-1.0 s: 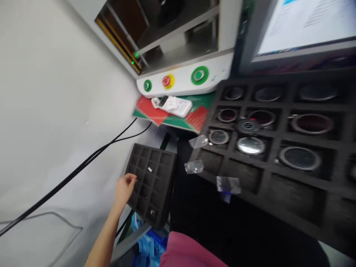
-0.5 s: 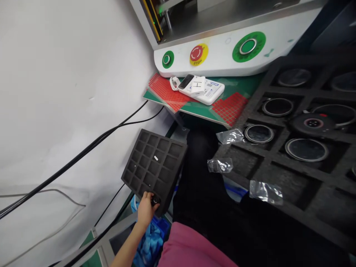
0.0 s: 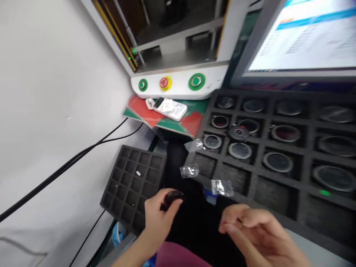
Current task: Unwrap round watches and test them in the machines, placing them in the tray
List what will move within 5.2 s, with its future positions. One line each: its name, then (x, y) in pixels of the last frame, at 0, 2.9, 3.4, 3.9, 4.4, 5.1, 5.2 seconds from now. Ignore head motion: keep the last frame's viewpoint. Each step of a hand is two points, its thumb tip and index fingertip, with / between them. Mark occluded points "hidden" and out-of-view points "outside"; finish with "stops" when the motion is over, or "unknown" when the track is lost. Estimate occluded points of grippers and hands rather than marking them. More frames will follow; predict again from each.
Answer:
round black smartwatch: (173, 197) hidden (172, 127) (179, 131) (179, 131) (178, 131) (176, 127)

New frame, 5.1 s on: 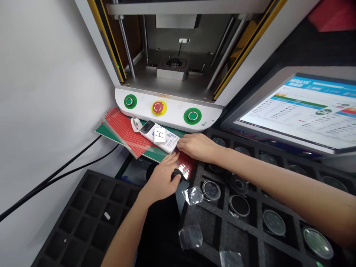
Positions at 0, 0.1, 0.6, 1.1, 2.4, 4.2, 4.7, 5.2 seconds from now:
round black smartwatch: (176, 175) (176, 172) outside outside hidden hidden hidden hidden
left hand: (178, 175)/(181, 176) (177, 173)/(180, 174) outside/(255, 257) outside unknown
right hand: (180, 148)/(183, 150) (184, 147)/(186, 150) outside unknown

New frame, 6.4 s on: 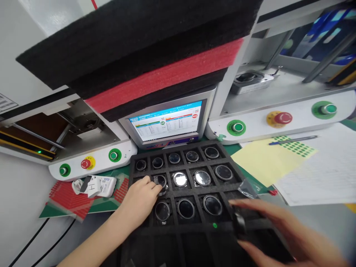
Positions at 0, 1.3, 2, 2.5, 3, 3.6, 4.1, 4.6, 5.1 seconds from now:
round black smartwatch: (239, 222) (183, 152) (183, 152) (183, 152) (184, 150) (201, 138) (213, 143) (232, 150) (341, 172)
round black smartwatch: (156, 185) (162, 158) (162, 158) (162, 158) (163, 157) (127, 159) (84, 135) (88, 151) (94, 192)
round black smartwatch: (89, 125) (88, 128) (84, 121) (153, 184) stops
left hand: (154, 195)/(163, 196) (91, 131)/(88, 128) (89, 120)/(87, 116) (148, 191)/(158, 184) (163, 160)/(167, 151) (130, 164)/(132, 155) (88, 137)/(85, 130) (90, 156)/(91, 147) (94, 215)/(101, 180)

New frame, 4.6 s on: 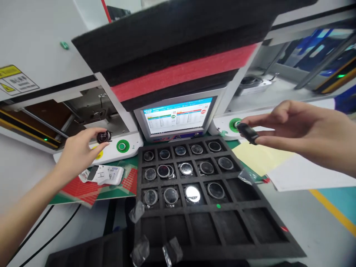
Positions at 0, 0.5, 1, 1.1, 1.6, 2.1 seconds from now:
round black smartwatch: (247, 133) (337, 138) (266, 176) (261, 175) (208, 168) (190, 146)
round black smartwatch: (103, 136) (124, 166) (133, 171) (130, 168) (97, 140) (96, 118)
left hand: (107, 140)/(106, 132) (133, 181)/(130, 156) (138, 180)/(138, 163) (133, 176)/(134, 161) (101, 141)/(99, 136) (98, 116)/(96, 114)
right hand: (257, 141)/(278, 127) outside (278, 193)/(308, 174) (273, 194)/(299, 175) (210, 167)/(226, 161) (189, 149)/(195, 147)

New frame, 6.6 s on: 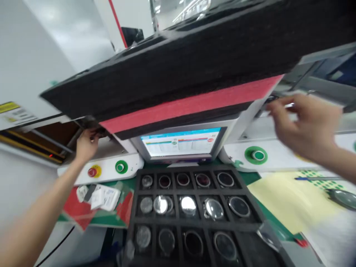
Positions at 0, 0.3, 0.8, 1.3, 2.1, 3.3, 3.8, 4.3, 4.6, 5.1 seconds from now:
round black smartwatch: (161, 205) (160, 211) (162, 206) outside outside outside outside outside outside outside
left hand: (107, 139)/(105, 136) (158, 218)/(160, 207) (166, 213)/(165, 205) outside outside outside outside outside outside outside
right hand: (252, 109)/(250, 115) (180, 170)/(184, 167) (177, 172)/(180, 166) outside unknown

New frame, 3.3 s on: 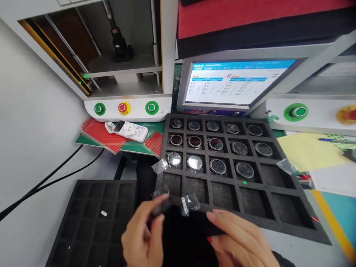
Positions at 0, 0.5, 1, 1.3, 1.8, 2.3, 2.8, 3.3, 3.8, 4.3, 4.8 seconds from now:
round black smartwatch: (161, 207) (157, 201) (190, 210) (197, 214) (199, 216) (202, 217) (185, 191) (183, 182) stops
clear protective film: (190, 202) (193, 203) (203, 222) (199, 221) (198, 221) (200, 221) (181, 192) hidden hidden hidden hidden
left hand: (156, 211)/(159, 201) (159, 197)/(164, 193) (185, 205)/(204, 213) (190, 219)/(207, 209) (204, 223)/(201, 205) (202, 220)/(204, 208) (180, 191)/(180, 189) (184, 184)/(182, 184) (180, 183)/(178, 185) (184, 190)/(187, 188) (218, 233)/(225, 232)

